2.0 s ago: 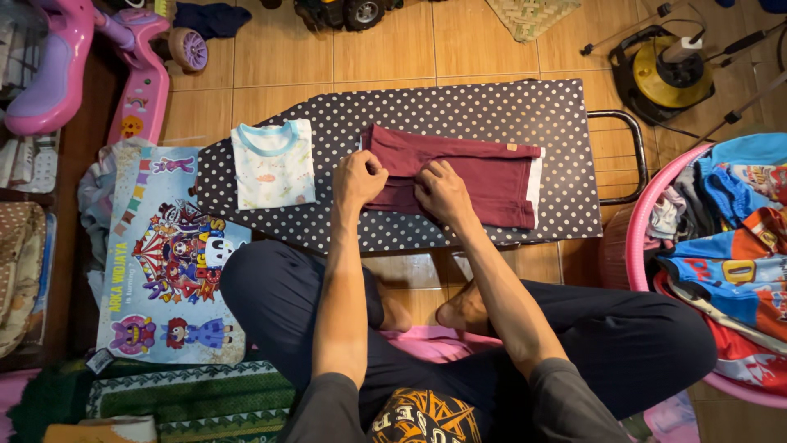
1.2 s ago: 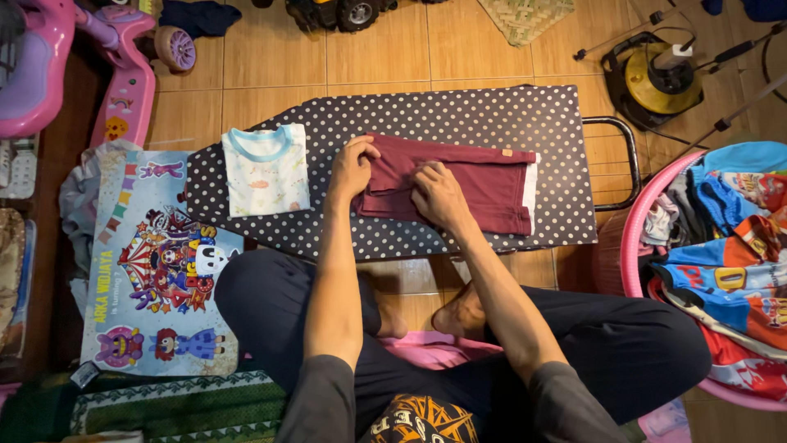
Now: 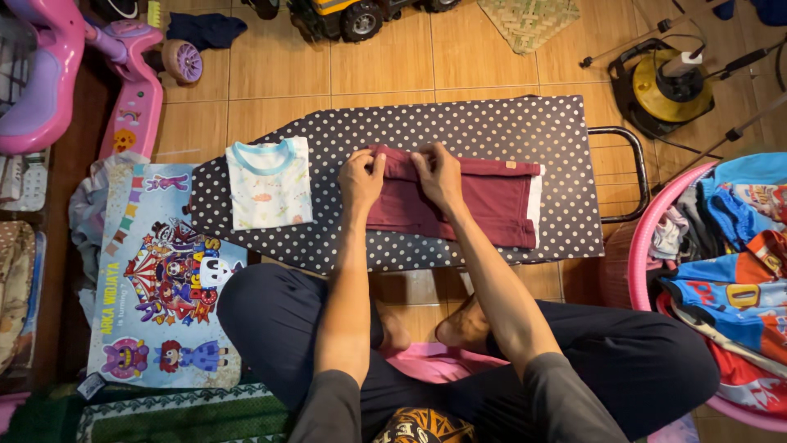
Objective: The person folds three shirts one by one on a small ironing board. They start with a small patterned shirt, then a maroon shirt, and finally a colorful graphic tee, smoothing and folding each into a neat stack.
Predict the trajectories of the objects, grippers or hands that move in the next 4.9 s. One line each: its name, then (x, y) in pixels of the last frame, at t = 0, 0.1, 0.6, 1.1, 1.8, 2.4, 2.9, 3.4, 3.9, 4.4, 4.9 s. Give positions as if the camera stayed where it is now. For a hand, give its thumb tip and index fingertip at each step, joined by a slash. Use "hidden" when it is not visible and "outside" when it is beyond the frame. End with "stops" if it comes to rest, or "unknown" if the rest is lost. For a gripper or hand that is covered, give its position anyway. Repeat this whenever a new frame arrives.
maroon shirt with white collar: (450, 196) (448, 195) (447, 195) (448, 198) (444, 190) (445, 195) (449, 193) (428, 189) (420, 188) stops
left hand: (382, 155)/(375, 165) (380, 155)/(373, 163) (379, 154)/(368, 153) (397, 171)/(378, 144) (443, 180)/(430, 150) (526, 163)/(531, 158) (527, 160)/(534, 152) (417, 147)/(422, 134) (393, 150)/(392, 136) (391, 148)/(391, 138) (387, 153)/(391, 149)
right hand: (414, 155)/(422, 152) (414, 161)/(424, 152) (417, 163)/(420, 153) (413, 176)/(419, 144) (534, 199)/(565, 192) (518, 228)/(550, 223) (516, 221)/(527, 218) (409, 225)/(413, 205) (384, 229)/(386, 208) (378, 226)/(380, 209) (375, 235)/(373, 217)

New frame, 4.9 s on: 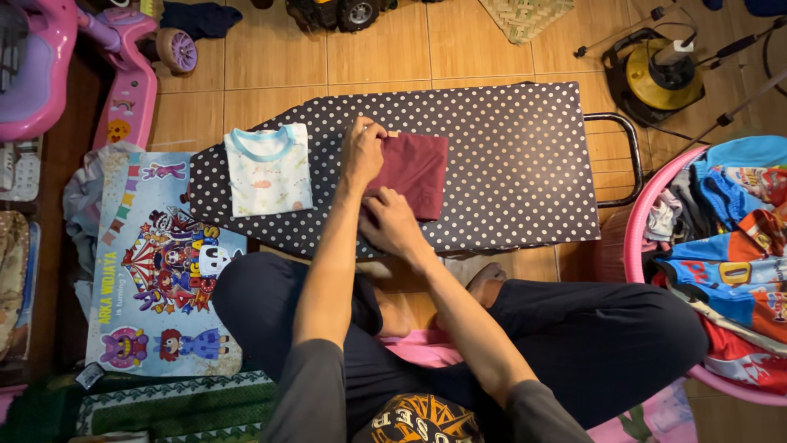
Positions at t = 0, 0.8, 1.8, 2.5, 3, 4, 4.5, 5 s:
maroon shirt with white collar: (406, 174) (408, 174) (408, 174) (408, 174) (400, 176) (446, 155) (449, 156) (456, 187)
left hand: (378, 138)/(382, 133) (395, 163)/(388, 132) (392, 162)/(381, 131) (389, 156)/(380, 129) (373, 158)/(363, 151) (400, 193)/(413, 174) (410, 180)/(412, 163) (417, 153)/(410, 148)
right hand: (366, 219)/(364, 200) (427, 174)/(439, 146) (430, 157)/(451, 130) (420, 190)/(436, 159) (412, 201)/(424, 175) (472, 202)/(472, 176) (478, 190)/(483, 172) (503, 149)/(513, 138)

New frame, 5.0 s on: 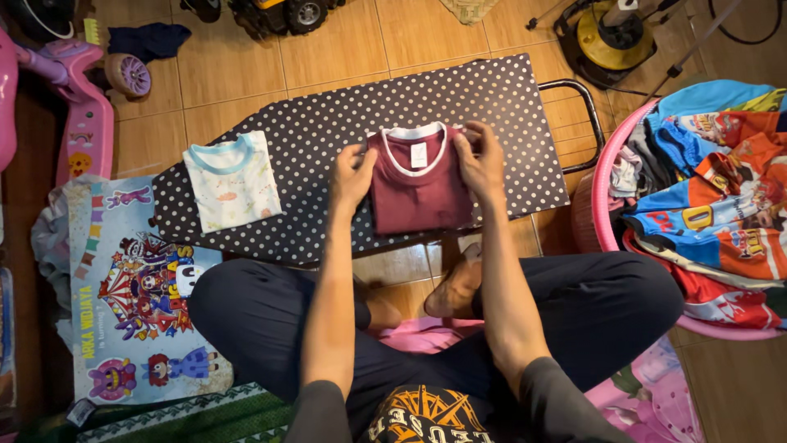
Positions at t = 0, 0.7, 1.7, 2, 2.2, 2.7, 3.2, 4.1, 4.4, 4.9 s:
maroon shirt with white collar: (419, 180) (412, 180) (412, 180) (412, 180) (410, 177) (420, 175) (398, 192) (237, 203) stops
left hand: (375, 152)/(368, 147) (405, 177)/(381, 146) (377, 172)/(354, 148) (358, 165)/(349, 156) (377, 170)/(360, 162) (390, 167)/(375, 162) (367, 183)/(352, 170) (202, 206)/(179, 186) (197, 202)/(174, 184) (198, 199)/(178, 184)
right hand: (458, 135)/(467, 123) (426, 175)/(448, 147) (464, 169)/(479, 150) (478, 164)/(482, 158) (445, 171)/(457, 164) (449, 169)/(462, 166) (431, 189)/(423, 163) (271, 194)/(255, 169) (278, 193)/(266, 168) (277, 195)/(263, 170)

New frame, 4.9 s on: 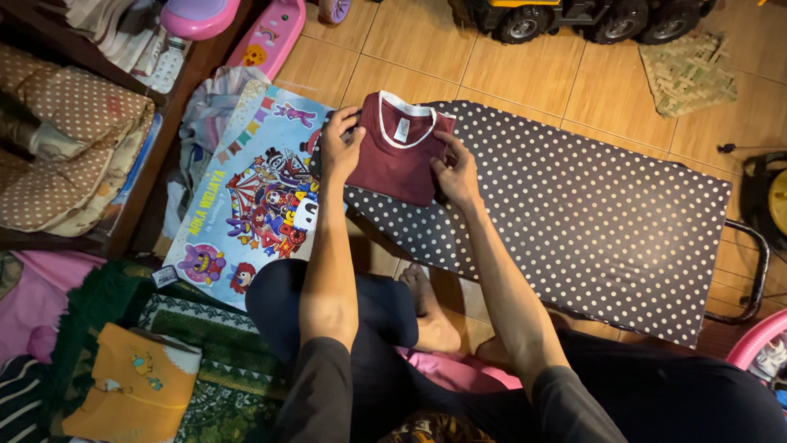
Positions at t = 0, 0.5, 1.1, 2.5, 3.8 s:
blue and orange Kinder Joy tee: outside outside outside outside (648, 272)
left hand: (363, 130)/(354, 109) (400, 140)/(384, 112) (409, 145)/(380, 112) (680, 365)/(695, 352) (599, 217)/(612, 217)
right hand: (434, 162)/(436, 134) (414, 150)/(429, 116) (426, 160)/(459, 125) (739, 388)/(764, 390) (589, 299)/(602, 296)

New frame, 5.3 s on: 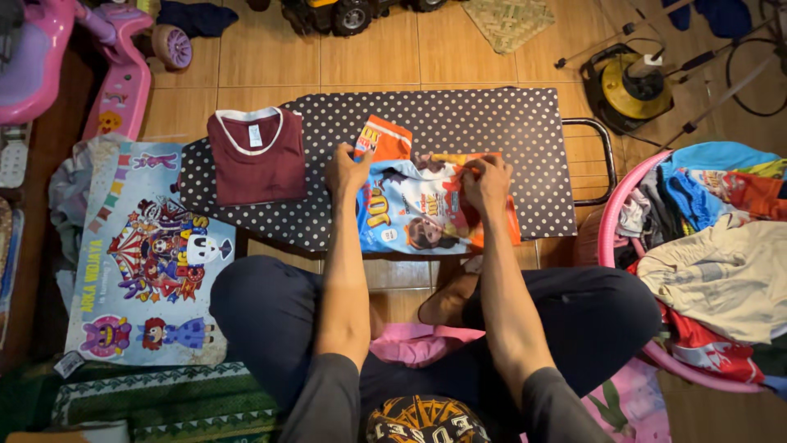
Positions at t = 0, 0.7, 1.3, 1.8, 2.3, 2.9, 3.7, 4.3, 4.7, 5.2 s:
blue and orange Kinder Joy tee: (430, 199) (433, 147) (422, 147) (426, 155) stops
left hand: (371, 153)/(352, 152) (354, 64)/(342, 50) (375, 163)/(356, 142) (409, 180)/(391, 154) (403, 186)/(382, 160) (405, 169)/(386, 142) (409, 128)/(394, 102) stops
right hand: (467, 174)/(466, 167) (511, 78)/(514, 70) (490, 165)/(502, 152) (421, 181)/(429, 155) (483, 175)/(503, 156) (428, 165)/(442, 137) (423, 125)/(435, 100) (473, 105)/(488, 82) (417, 129)/(426, 103) (443, 118)/(454, 90)

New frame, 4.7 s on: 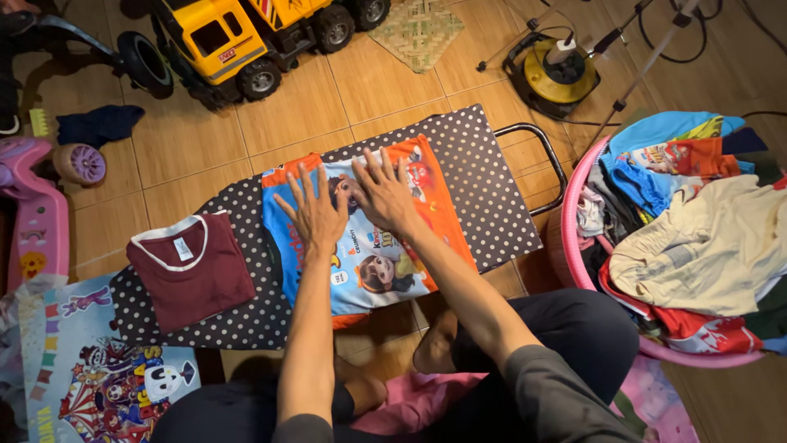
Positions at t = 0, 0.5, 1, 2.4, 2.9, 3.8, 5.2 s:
blue and orange Kinder Joy tee: (366, 229) (366, 229) (366, 229) (360, 213) (359, 213) (353, 217) (354, 206)
left hand: (344, 191)/(321, 166) (342, 193)/(316, 168) (310, 209)/(280, 188) (326, 305)/(308, 304) (326, 301)/(300, 293) (319, 305)/(319, 297) (291, 226)/(274, 218)
right hand: (355, 191)/(356, 162) (378, 175)/(381, 142) (408, 160)/(415, 131) (454, 239)/(475, 223) (465, 232)/(480, 219) (466, 234)/(455, 226) (449, 211)/(457, 197)

